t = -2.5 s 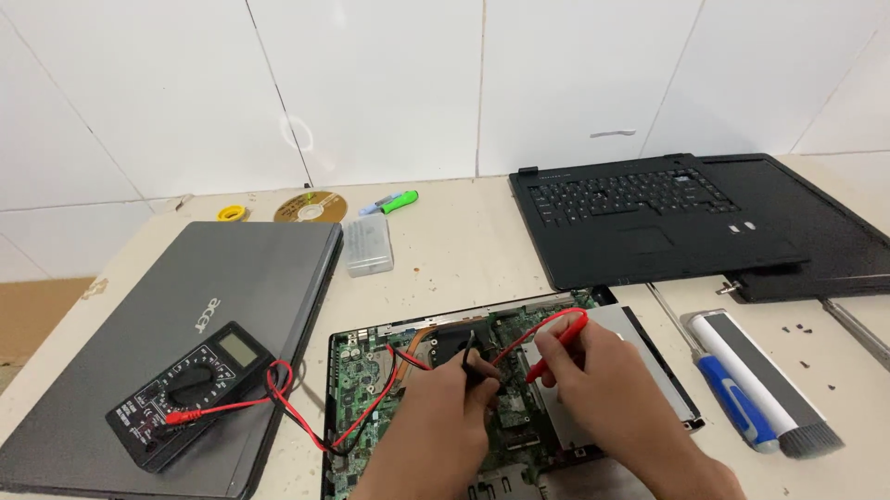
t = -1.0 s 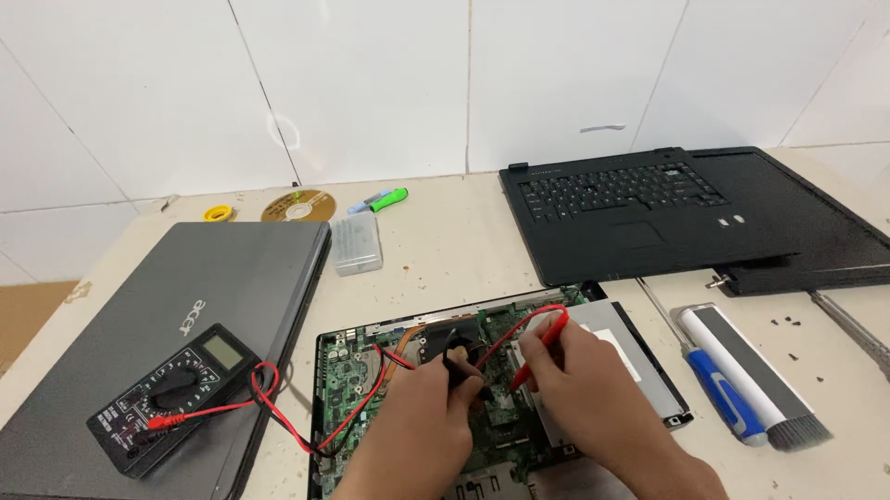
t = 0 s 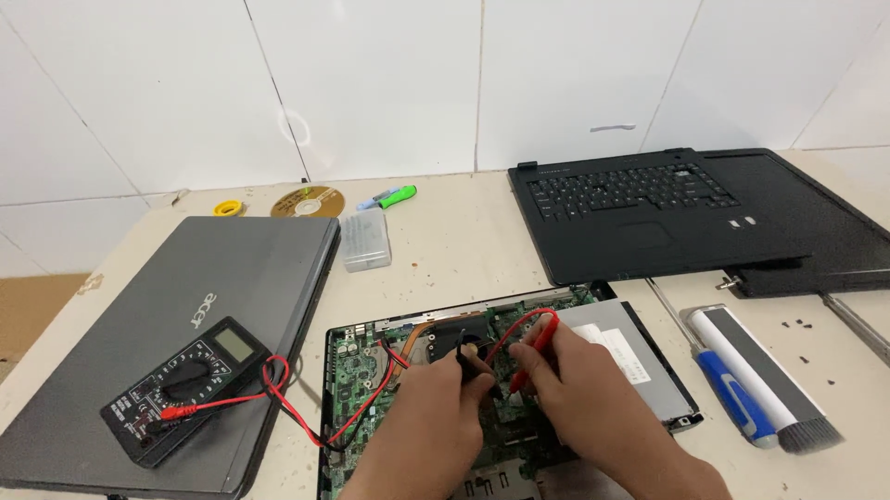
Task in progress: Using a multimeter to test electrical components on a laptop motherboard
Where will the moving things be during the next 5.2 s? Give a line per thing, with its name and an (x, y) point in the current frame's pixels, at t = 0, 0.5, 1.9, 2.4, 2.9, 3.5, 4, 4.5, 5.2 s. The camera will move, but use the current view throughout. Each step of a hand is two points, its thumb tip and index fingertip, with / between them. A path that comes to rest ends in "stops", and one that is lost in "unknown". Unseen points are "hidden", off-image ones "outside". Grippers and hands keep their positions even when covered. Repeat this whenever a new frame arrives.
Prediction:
left hand: (482, 379)/(473, 394) (487, 378)/(478, 386) (480, 383)/(470, 394) (482, 382)/(472, 394) (480, 383)/(475, 386) (486, 384)/(479, 395) (488, 381)/(472, 398) (485, 384)/(476, 392) (493, 387)/(488, 403)

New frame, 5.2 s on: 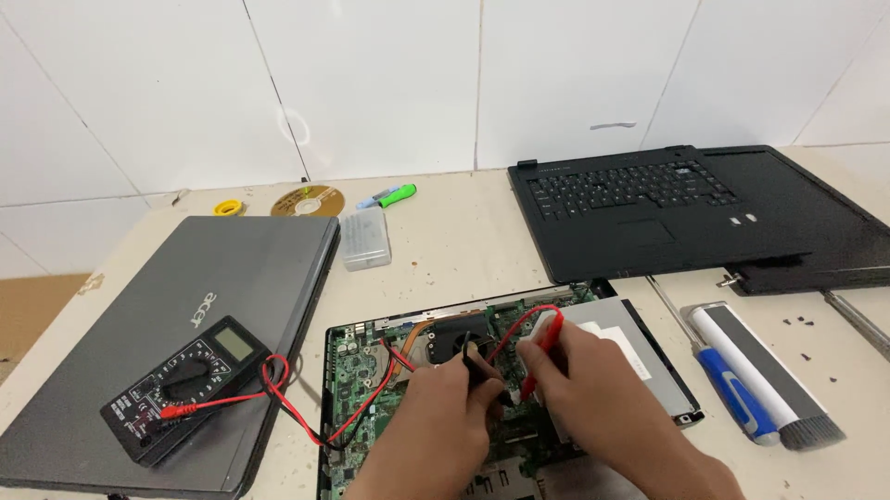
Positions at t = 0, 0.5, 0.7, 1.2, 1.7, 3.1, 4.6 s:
left hand: (491, 386)/(487, 401) (491, 384)/(485, 381) (491, 385)/(482, 396) (498, 380)/(471, 402) (499, 382)/(484, 397) stops

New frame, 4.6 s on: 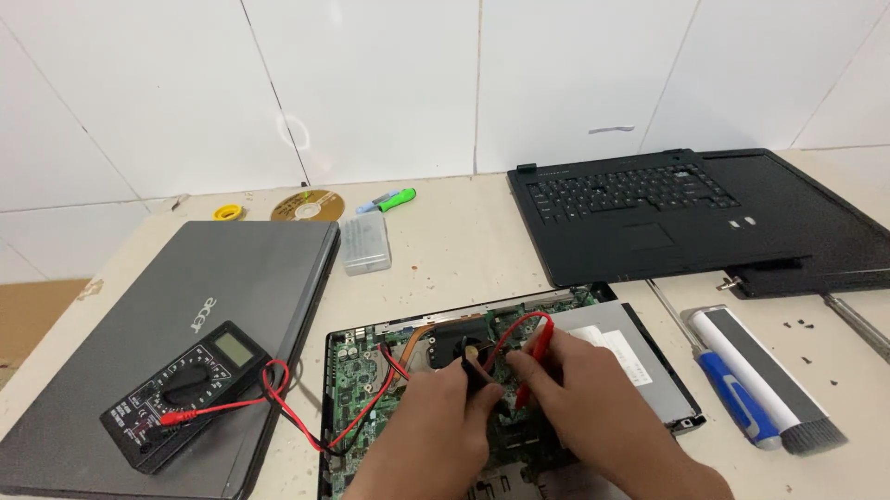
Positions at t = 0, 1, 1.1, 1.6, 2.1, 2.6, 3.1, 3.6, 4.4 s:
red multimeter probe: (534, 362) (528, 365) (530, 365) (525, 368) (526, 366) (527, 366) (527, 367) (530, 366) (514, 374)
right hand: (513, 352)/(529, 375) (506, 359)/(529, 383) (510, 360)/(528, 379) (504, 359)/(527, 385) (506, 360)/(526, 382) (507, 361)/(526, 382) (506, 364)/(530, 382) (511, 355)/(523, 378) (491, 369)/(508, 389)

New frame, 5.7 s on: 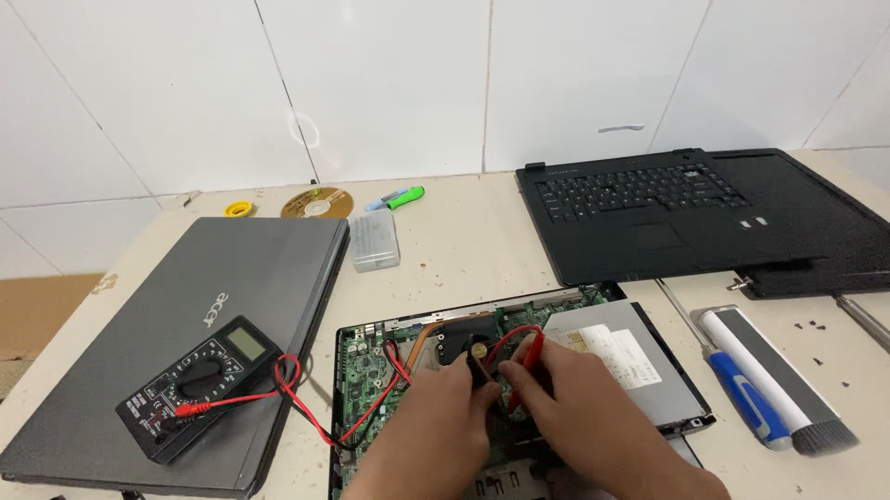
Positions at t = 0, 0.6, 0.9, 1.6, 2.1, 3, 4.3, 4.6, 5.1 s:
black multimeter probe: (480, 378) (478, 375) (478, 376) (480, 377) (471, 374) (472, 373) (469, 372) (470, 372) (462, 369)
left hand: (489, 387)/(486, 395) (487, 386)/(485, 388) (488, 385)/(485, 385) (486, 387)/(488, 387) (479, 383)/(474, 386) (477, 382)/(480, 382) (475, 382)/(470, 391) (476, 385)/(469, 380) (468, 380)/(469, 388)

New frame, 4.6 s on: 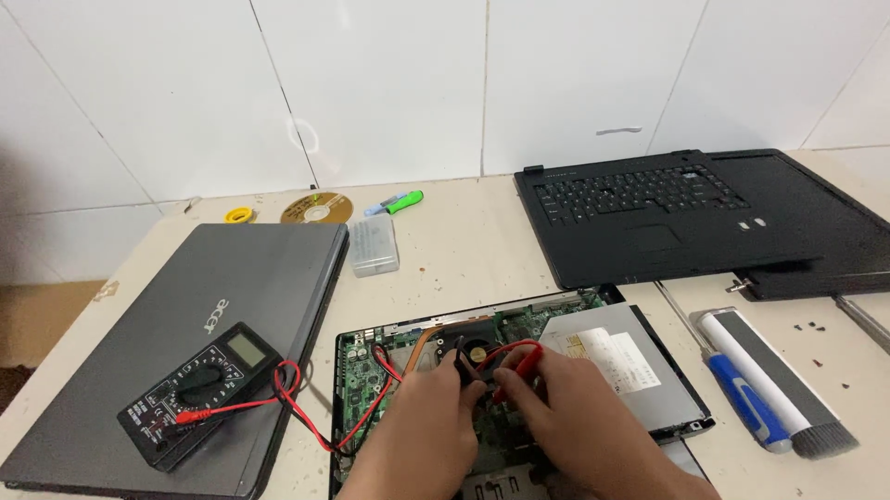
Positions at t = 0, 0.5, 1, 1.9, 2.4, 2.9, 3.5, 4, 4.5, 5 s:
red multimeter probe: (519, 374) (521, 369) (517, 374) (517, 375) (518, 374) (532, 371) (530, 386) stops
black multimeter probe: (469, 376) (461, 374) (463, 376) (465, 376) (463, 375) (463, 372) (482, 396) stops
left hand: (475, 390)/(468, 385) (467, 385)/(468, 393) (472, 386)/(465, 397) (472, 386)/(466, 393) (467, 388)/(467, 387) (481, 379)/(463, 403) (495, 408)/(491, 422) (493, 414)/(492, 411) (494, 409)/(489, 421) (493, 411)/(489, 420)
right hand: (499, 373)/(515, 391) (501, 364)/(507, 380) (499, 370)/(505, 386) (500, 371)/(505, 388) (498, 370)/(510, 392) (513, 358)/(535, 387) (512, 373)/(533, 408) (506, 382)/(529, 409) stops

